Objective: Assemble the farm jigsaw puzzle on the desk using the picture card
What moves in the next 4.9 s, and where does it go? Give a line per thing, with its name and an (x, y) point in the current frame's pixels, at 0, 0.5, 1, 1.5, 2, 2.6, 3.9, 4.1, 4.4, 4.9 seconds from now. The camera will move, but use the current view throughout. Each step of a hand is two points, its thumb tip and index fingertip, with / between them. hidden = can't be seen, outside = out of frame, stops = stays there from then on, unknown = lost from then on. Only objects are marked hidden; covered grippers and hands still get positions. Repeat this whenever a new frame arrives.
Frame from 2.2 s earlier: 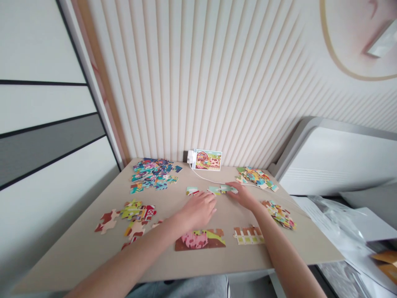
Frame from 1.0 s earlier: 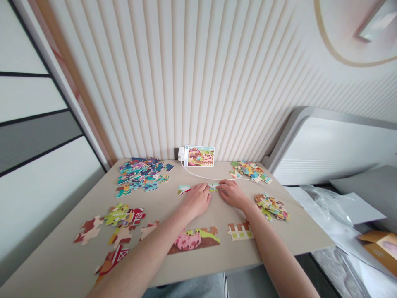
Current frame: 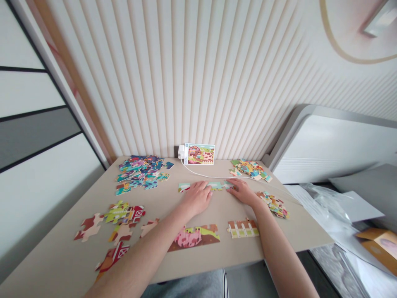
brown and green puzzle piece with fence post: hidden hidden hidden hidden hidden (270, 203) (222, 233) (233, 224) (225, 231) (221, 230)
left hand: (211, 193)/(212, 190) (211, 191)/(212, 186) (182, 190)/(189, 189) (181, 191)/(186, 191) (181, 189)/(188, 186) (182, 189)/(190, 188) (211, 232)/(214, 219) (212, 237)/(219, 226) (214, 242)/(221, 235) (213, 241)/(221, 237)
right hand: (229, 189)/(226, 181) (232, 188)/(229, 184) (258, 174)/(254, 172) (266, 201)/(268, 195) (264, 203)/(265, 194) (266, 203)/(268, 193) (233, 236)/(229, 228) (241, 228)/(238, 225) (235, 233)/(236, 240) (229, 241)/(221, 229)

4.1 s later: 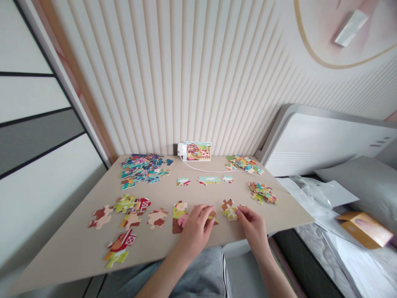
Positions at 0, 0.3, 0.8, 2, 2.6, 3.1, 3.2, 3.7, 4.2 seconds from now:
brown and green puzzle piece with fence post: (230, 210) (223, 216) stops
left hand: (212, 219)/(217, 210) (213, 224)/(220, 218) (213, 223)/(220, 220) (212, 225)/(220, 221) (212, 225)/(219, 222) (188, 228)/(194, 220) (189, 228)/(195, 219) stops
right hand: (236, 211)/(234, 210) (231, 217)/(233, 223) (226, 223)/(219, 214) (239, 215)/(233, 208) (234, 221)/(227, 216) (234, 222)/(227, 217) (234, 222)/(227, 217) (241, 199)/(236, 197) (253, 188)/(253, 185)

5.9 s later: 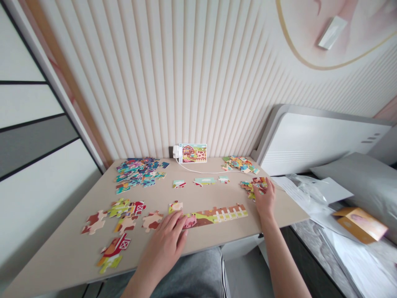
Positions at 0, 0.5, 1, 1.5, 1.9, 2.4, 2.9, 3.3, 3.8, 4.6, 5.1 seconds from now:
red and teal puzzle piece: (260, 184) (247, 185) (240, 183) (168, 220) (117, 227) (117, 215) (120, 210) (119, 214) stops
lime green puzzle piece with small figures: hidden hidden hidden hidden hidden hidden hidden hidden (255, 192) (256, 192) (241, 181)
left hand: (184, 231)/(189, 218) (184, 231)/(189, 217) (184, 230)/(188, 213) (159, 224)/(160, 208) (122, 238)/(120, 216) (123, 228)/(124, 212) (120, 230)/(122, 215) (168, 230)/(173, 212) (169, 233)/(178, 216) (169, 234)/(178, 216) (173, 232)/(180, 216)
right hand: (256, 186)/(265, 177) (243, 187)/(247, 180) (235, 186)/(238, 176) (166, 231)/(163, 206) (150, 230)/(143, 217) (196, 203)/(192, 194) (252, 192)/(255, 188) (250, 193)/(250, 187) (253, 194)/(254, 187) (253, 194)/(254, 187) (237, 180)/(235, 176)

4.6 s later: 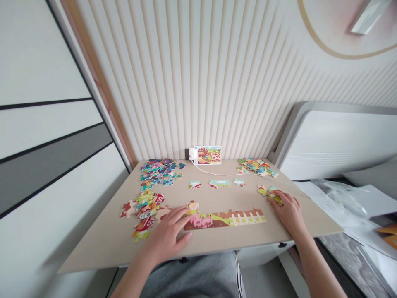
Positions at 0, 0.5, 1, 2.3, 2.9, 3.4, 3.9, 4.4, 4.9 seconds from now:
lime green puzzle piece with small figures: (275, 197) (258, 185) (232, 181) (213, 180) (211, 183) (214, 184) (212, 185) (214, 182) (214, 179)
left hand: (187, 232)/(195, 216) (190, 231)/(197, 216) (199, 210)/(203, 205) (199, 191)/(202, 183) (202, 214)/(204, 190) (193, 194)/(196, 184) (185, 191)/(190, 187) (190, 190)/(197, 186) (193, 192)/(199, 188)
right hand: (272, 199)/(273, 192) (254, 183)/(252, 180) (231, 181)/(226, 179) (214, 174)/(215, 174) (213, 178)/(214, 178) (218, 180)/(217, 180) (216, 183)/(216, 181) (217, 182)/(216, 175) (217, 180)/(217, 172)

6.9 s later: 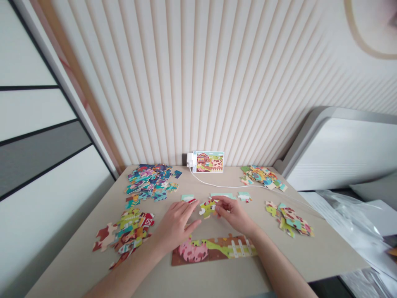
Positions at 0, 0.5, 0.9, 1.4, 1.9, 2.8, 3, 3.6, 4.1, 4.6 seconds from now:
lime green puzzle piece with small figures: (208, 209) (252, 206) (249, 205) (248, 206) (246, 204) (250, 207) stops
green puzzle piece with cow patch: hidden hidden hidden hidden hidden (275, 210) (274, 210) (285, 210) (286, 210) (245, 231)
left hand: (198, 220)/(201, 204) (195, 220)/(202, 213) (196, 220)/(202, 214) (195, 219)/(201, 213) (185, 210)/(190, 207) (186, 211)/(191, 205) (187, 212)/(192, 206) (172, 206)/(182, 200) (177, 213)/(189, 208) (198, 228)/(207, 212)
right hand: (217, 207)/(212, 199) (261, 207)/(257, 201) (256, 206)/(252, 199) (251, 206)/(249, 203) (249, 208)/(246, 202) (270, 209)/(271, 204) (269, 209)/(271, 201) (280, 203)/(279, 201) (285, 204)/(286, 201) (255, 224)/(251, 218)

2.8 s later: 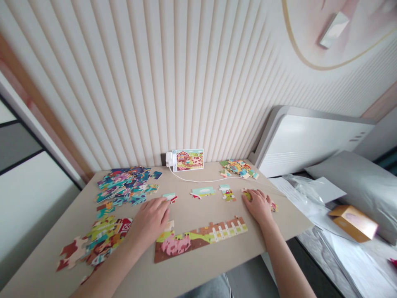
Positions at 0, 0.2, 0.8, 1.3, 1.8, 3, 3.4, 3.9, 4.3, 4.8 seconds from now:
green puzzle piece with cow patch: (249, 195) (249, 196) (256, 194) (257, 194) (224, 217) (193, 225) (193, 224) (190, 221) (140, 225) (124, 233)
brown and cream spotted puzzle piece: hidden hidden hidden hidden hidden (257, 196) (255, 191) (252, 190) (251, 192) (249, 194)
left hand: (167, 209)/(173, 203) (169, 210)/(174, 204) (152, 207)/(162, 199) (159, 212)/(171, 206) (180, 222)/(188, 207) (188, 231)/(190, 219) (187, 230)/(190, 218) (184, 227)/(186, 214) (140, 236)/(143, 225) (120, 244)/(115, 234)
right hand: (245, 196)/(246, 192) (245, 195)/(246, 188) (252, 189)/(252, 187) (256, 189)/(257, 187) (231, 210)/(229, 205) (255, 198)/(258, 194) (256, 196)/(256, 187) (253, 198)/(260, 184) (252, 199)/(254, 185) (251, 201)/(246, 192)

